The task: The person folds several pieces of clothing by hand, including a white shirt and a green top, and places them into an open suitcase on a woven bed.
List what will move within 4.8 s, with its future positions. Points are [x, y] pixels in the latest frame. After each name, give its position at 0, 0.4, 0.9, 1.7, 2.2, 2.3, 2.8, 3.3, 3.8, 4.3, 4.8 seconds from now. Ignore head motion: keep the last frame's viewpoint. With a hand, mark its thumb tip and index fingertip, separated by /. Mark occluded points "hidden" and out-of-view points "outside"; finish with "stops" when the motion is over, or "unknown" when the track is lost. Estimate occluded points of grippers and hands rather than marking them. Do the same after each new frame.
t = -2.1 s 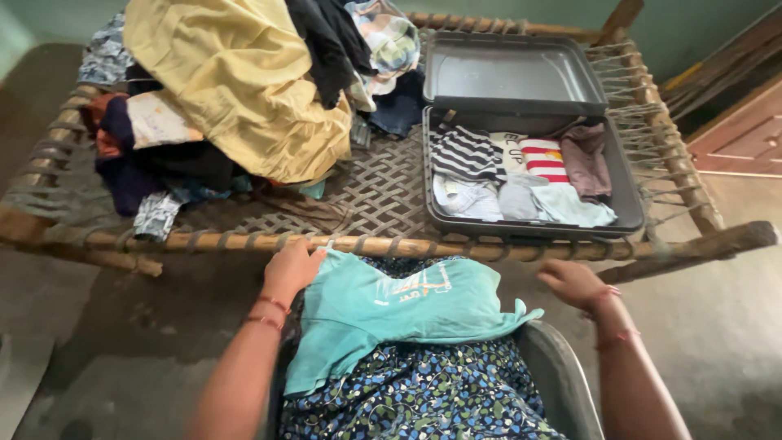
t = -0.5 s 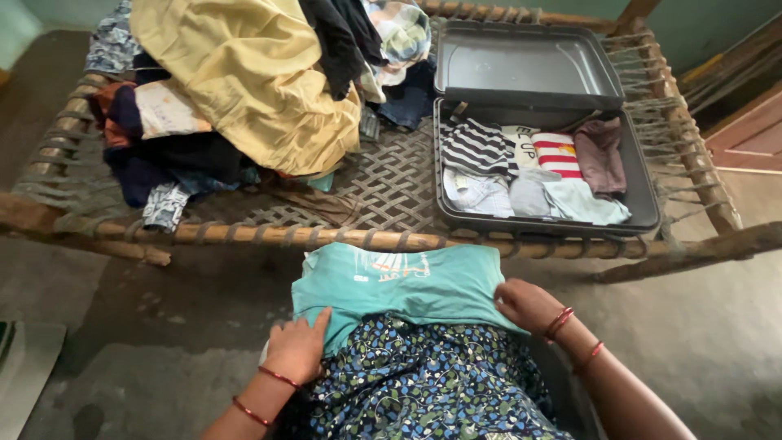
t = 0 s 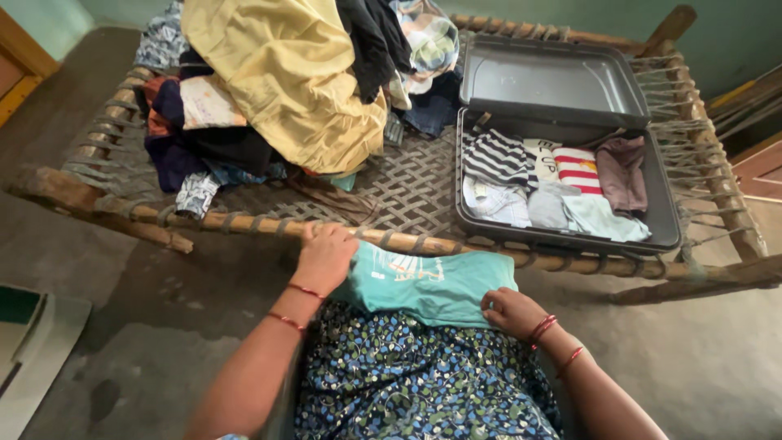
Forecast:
teal green printed t-shirt: [422, 286] [416, 289] [419, 287] [488, 291] [479, 294] [480, 290] [465, 299] [466, 294] [467, 296] [466, 297] [459, 302]
left hand: [344, 252]/[349, 250] [380, 293]/[366, 265] [337, 264]/[307, 264] [474, 279]/[475, 262] [432, 313]/[438, 310] [431, 319]/[438, 314] [439, 287]/[429, 270] [434, 289]/[421, 256] [435, 292]/[422, 253] stops
right hand: [487, 315]/[486, 310] [484, 315]/[485, 311] [486, 314]/[486, 311] [513, 287]/[518, 273] [521, 309]/[519, 299] [519, 298]/[523, 289] [499, 309]/[495, 288] [503, 333]/[498, 310] [499, 270]/[502, 263] [502, 270]/[495, 264] [464, 289]/[475, 264]

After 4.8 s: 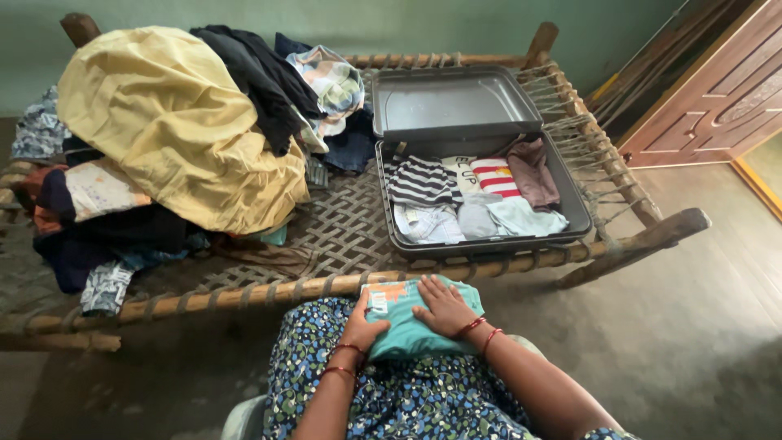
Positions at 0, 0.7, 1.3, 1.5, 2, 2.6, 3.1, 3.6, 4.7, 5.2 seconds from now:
teal green printed t-shirt: [415, 323] [412, 320] [427, 313] [429, 312] [414, 318] [413, 325] [447, 315] [445, 316] [478, 221] [456, 161]
left hand: [389, 324]/[368, 288] [370, 300]/[379, 292] [374, 296]/[379, 287] [384, 306]/[377, 286] [380, 310]/[376, 289] [381, 310]/[373, 284] [417, 277]/[400, 266] [458, 375]/[432, 307] [402, 271]/[379, 243] [379, 271]/[358, 251]
right hand: [416, 309]/[422, 282] [407, 326]/[404, 297] [396, 359]/[383, 349] [389, 365]/[384, 350] [407, 322]/[415, 293] [423, 295]/[414, 289] [466, 314]/[458, 285] [464, 317]/[460, 294] [496, 230]/[484, 198] [485, 157]/[481, 135]

